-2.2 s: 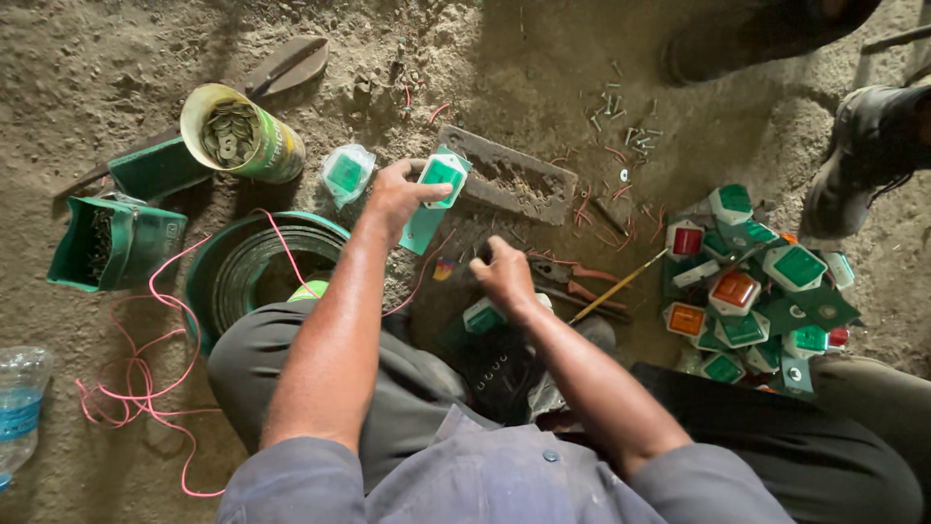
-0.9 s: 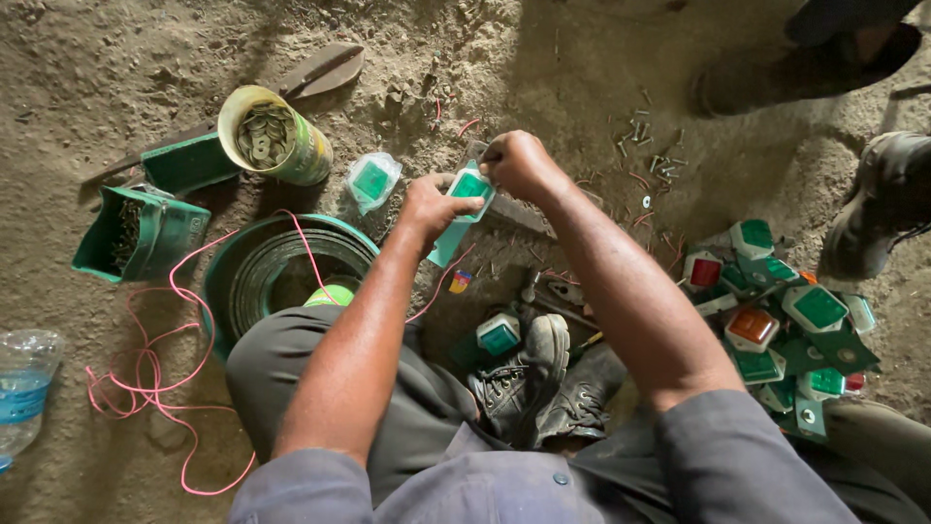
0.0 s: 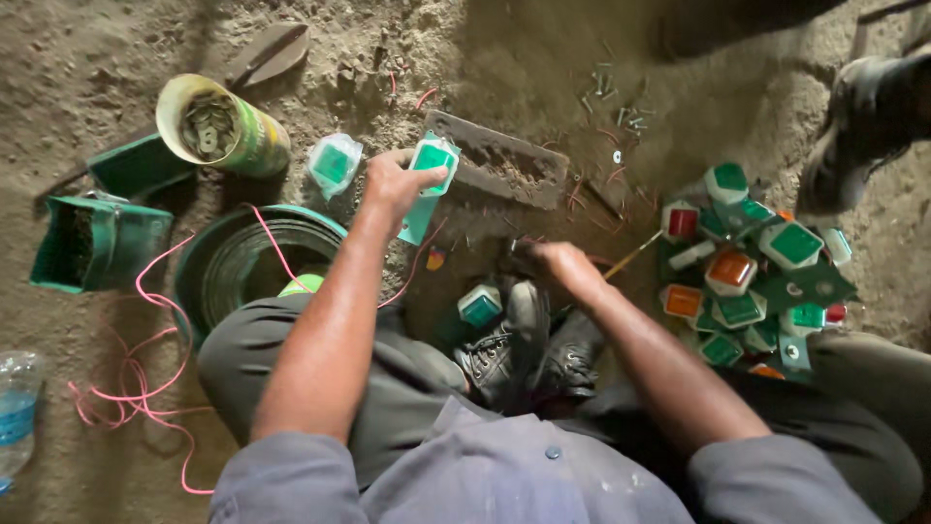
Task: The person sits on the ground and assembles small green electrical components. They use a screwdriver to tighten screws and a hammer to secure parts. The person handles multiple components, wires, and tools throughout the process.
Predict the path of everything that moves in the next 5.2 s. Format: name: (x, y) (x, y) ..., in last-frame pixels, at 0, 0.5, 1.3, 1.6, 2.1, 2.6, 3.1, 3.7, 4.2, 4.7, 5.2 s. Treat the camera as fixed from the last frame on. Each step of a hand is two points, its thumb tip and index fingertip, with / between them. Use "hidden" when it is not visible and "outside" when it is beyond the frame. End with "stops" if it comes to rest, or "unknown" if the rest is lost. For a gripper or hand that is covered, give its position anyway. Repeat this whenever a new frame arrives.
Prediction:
green and white reflector on green strip: (428, 183) (428, 188) (431, 186) (431, 185) (428, 186) (429, 186) (480, 182) (512, 187) (511, 183) (514, 178) (501, 164)
small hammer: (544, 268) (547, 277) (522, 121) (463, 150) (469, 157) (586, 244) (566, 309) stops
left hand: (445, 180)/(437, 164) (445, 180)/(437, 164) (447, 179)/(436, 166) (447, 178)/(437, 168) (445, 178)/(436, 168) (442, 178)/(415, 145) (444, 169)/(428, 140) (493, 233)/(491, 186) (488, 227)/(494, 178) (499, 222)/(497, 176) (493, 205)/(486, 163)
right hand: (540, 257)/(533, 253) (542, 281)/(544, 266) (539, 166)/(548, 124) (491, 159)/(486, 121) (495, 172)/(497, 138) (581, 249)/(592, 231) (494, 225)/(504, 195) (554, 148)/(534, 160) (547, 163)/(532, 157) (514, 214)/(506, 182) (507, 196)/(494, 187)

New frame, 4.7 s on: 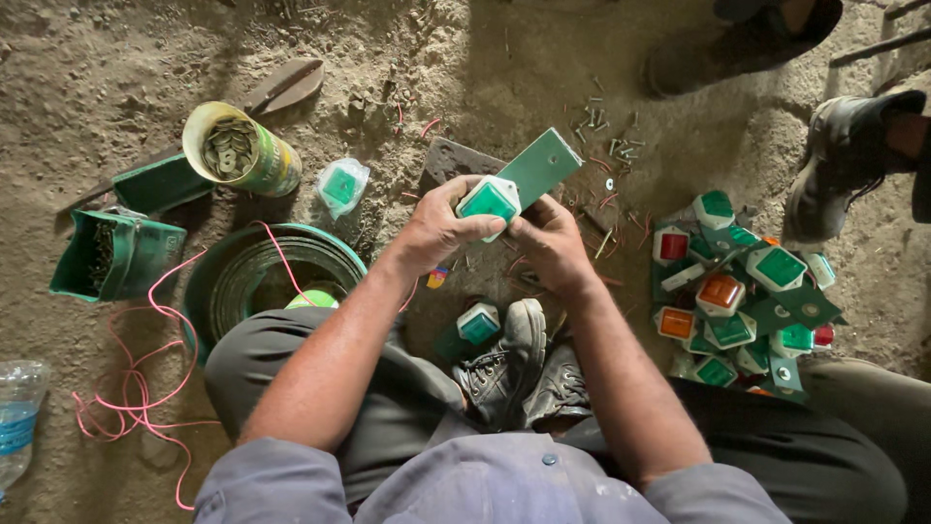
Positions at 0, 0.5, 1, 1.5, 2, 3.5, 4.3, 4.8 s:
green and white reflector on green strip: (514, 188) (501, 176) (443, 165) (443, 170) (444, 174) (443, 175) (450, 179) (451, 175)
small hammer: (560, 291) (560, 291) (560, 291) (560, 291) hidden hidden (570, 279) (580, 227)
left hand: (500, 226)/(497, 186) (493, 210)/(487, 175) (453, 180)/(437, 168) (443, 188)/(431, 174) (449, 191)/(438, 178) (450, 192)/(428, 176) (450, 187)/(438, 178) (456, 188)/(437, 175)
right hand: (514, 221)/(506, 193) (508, 207)/(496, 199) (486, 262)/(485, 255) (478, 258)/(483, 252) (450, 158)/(447, 160) (449, 167)/(446, 159) (563, 294)/(586, 281) (569, 255)/(580, 232)

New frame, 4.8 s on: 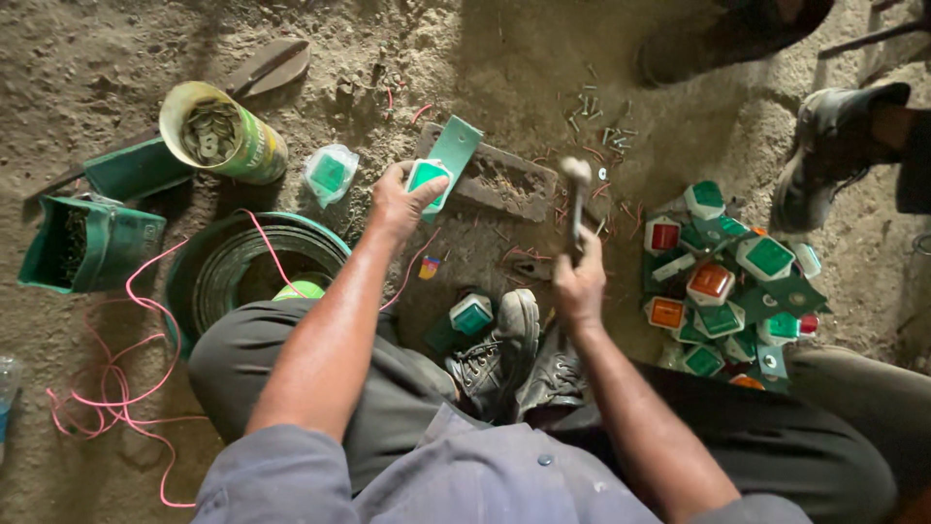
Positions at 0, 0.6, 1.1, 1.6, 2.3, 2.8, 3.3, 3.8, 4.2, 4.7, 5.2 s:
green and white reflector on green strip: (439, 167) (433, 177) (431, 172) (430, 172) (431, 170) (434, 172) (433, 174) (432, 167) (486, 207) (700, 183) (604, 230)
small hammer: (575, 221) (442, 133) (436, 125) (483, 192) (487, 154) (500, 166) (481, 188) (574, 242) (555, 254) (565, 301) (565, 301)
left hand: (444, 181)/(425, 167) (437, 188)/(427, 183) (436, 183)/(424, 178) (437, 186)/(428, 171) (437, 185)/(429, 170) (439, 187)/(429, 175) (436, 186)/(428, 177) (437, 183)/(428, 173) (487, 228)/(477, 204) (567, 289)/(562, 281) (581, 251)/(577, 233)
right hand: (559, 248)/(570, 226) (445, 175)/(438, 163) (442, 166)/(436, 142) (489, 218)/(490, 182) (489, 205)/(490, 162) (496, 213)/(498, 172) (490, 204)/(485, 169) (570, 256)/(579, 241) (557, 250)/(559, 243) (673, 208)/(696, 172) (599, 250)/(602, 219)

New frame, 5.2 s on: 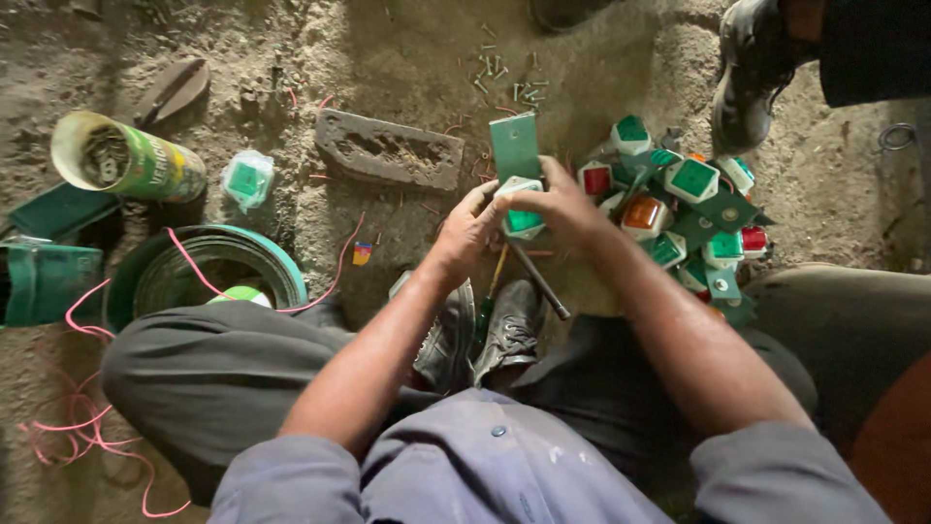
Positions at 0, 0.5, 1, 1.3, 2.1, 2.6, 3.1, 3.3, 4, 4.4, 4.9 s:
green and white reflector on green strip: (518, 178) (456, 180) (275, 188) (275, 180) (336, 201) (352, 210) (356, 214) (359, 215) (353, 211) (349, 211) (341, 205)
long yellow screwdriver with green handle: (495, 279) (495, 279) (508, 256) (502, 266) (441, 295) (430, 298) (429, 298) (433, 294) (442, 284) (441, 283) (436, 294)
left hand: (497, 203)/(500, 186) (474, 203)/(449, 176) (301, 192)/(275, 172) (305, 199)/(269, 177) (350, 229)/(322, 193) (356, 233)/(340, 208) (356, 236)/(340, 213) (356, 237)/(341, 215) (348, 239)/(337, 208) (344, 235)/(333, 206) (332, 231)/(326, 201)
right hand: (511, 198)/(516, 167) (506, 203)/(491, 200) (494, 267)/(508, 269) (492, 271)/(497, 279) (477, 351)/(478, 317) (465, 349)/(466, 320) (465, 348)/(464, 317) (477, 341)/(484, 317) (486, 316)/(496, 314) (482, 309)/(494, 324) (474, 313)/(483, 343)

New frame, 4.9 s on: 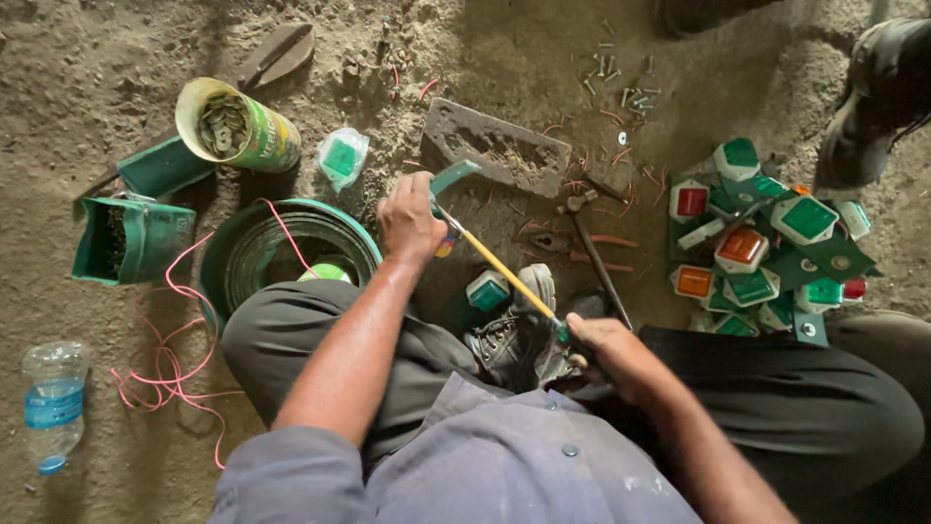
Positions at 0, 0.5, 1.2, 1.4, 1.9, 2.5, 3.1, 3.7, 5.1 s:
green and white reflector on green strip: (442, 188) (438, 185) (437, 187) (435, 189) (434, 187) (436, 180) (438, 182) (422, 182) (421, 187)
long yellow screwdriver with green handle: (525, 291) (523, 287) (530, 276) (521, 292) (520, 284) (530, 270) (525, 291) (515, 284) (504, 290)
left hand: (429, 213)/(428, 182) (427, 209)/(422, 179) (428, 208)/(418, 182) (426, 205)/(419, 181) (427, 207)/(421, 182) (429, 203)/(419, 178) (424, 200)/(419, 175) (425, 198)/(409, 175) (407, 210)/(406, 184)
right hand: (566, 318)/(569, 349) (561, 317)/(567, 345) (570, 318)/(583, 316) (562, 321)/(556, 341) (568, 326)/(569, 331) (573, 315)/(578, 303) (566, 317)/(542, 342) (555, 326)/(554, 320) (543, 310)/(531, 338)

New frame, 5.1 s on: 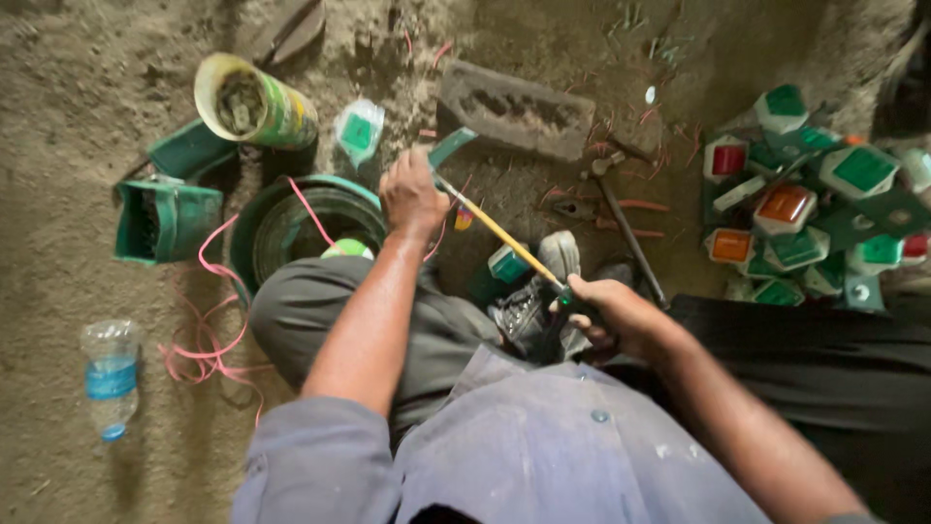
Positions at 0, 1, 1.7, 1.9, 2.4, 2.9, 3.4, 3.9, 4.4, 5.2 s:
green and white reflector on green strip: (441, 154) (435, 149) (426, 150) (425, 151) (427, 148) (424, 143) (424, 144) (430, 148) (428, 150) (437, 147)
long yellow screwdriver with green handle: (528, 258) (519, 263) (520, 255) (527, 242) (528, 242) (528, 238) (527, 243) (525, 250) (524, 252) (527, 264)
left hand: (427, 179)/(425, 152) (424, 174)/(418, 147) (419, 173)/(413, 147) (415, 175)/(410, 149) (415, 171)/(414, 140) (418, 171)/(411, 138) (417, 169)/(411, 139) (424, 173)/(420, 142) (419, 173)/(418, 146) (425, 167)/(420, 137)
right hand: (569, 278)/(556, 308) (556, 293)/(540, 317) (556, 284)/(550, 296) (559, 276)/(565, 281) (558, 266)/(552, 292) (560, 267)/(566, 281) (566, 269)/(567, 277) (565, 277)/(563, 279) (559, 283)/(553, 283) (556, 296)/(545, 279)

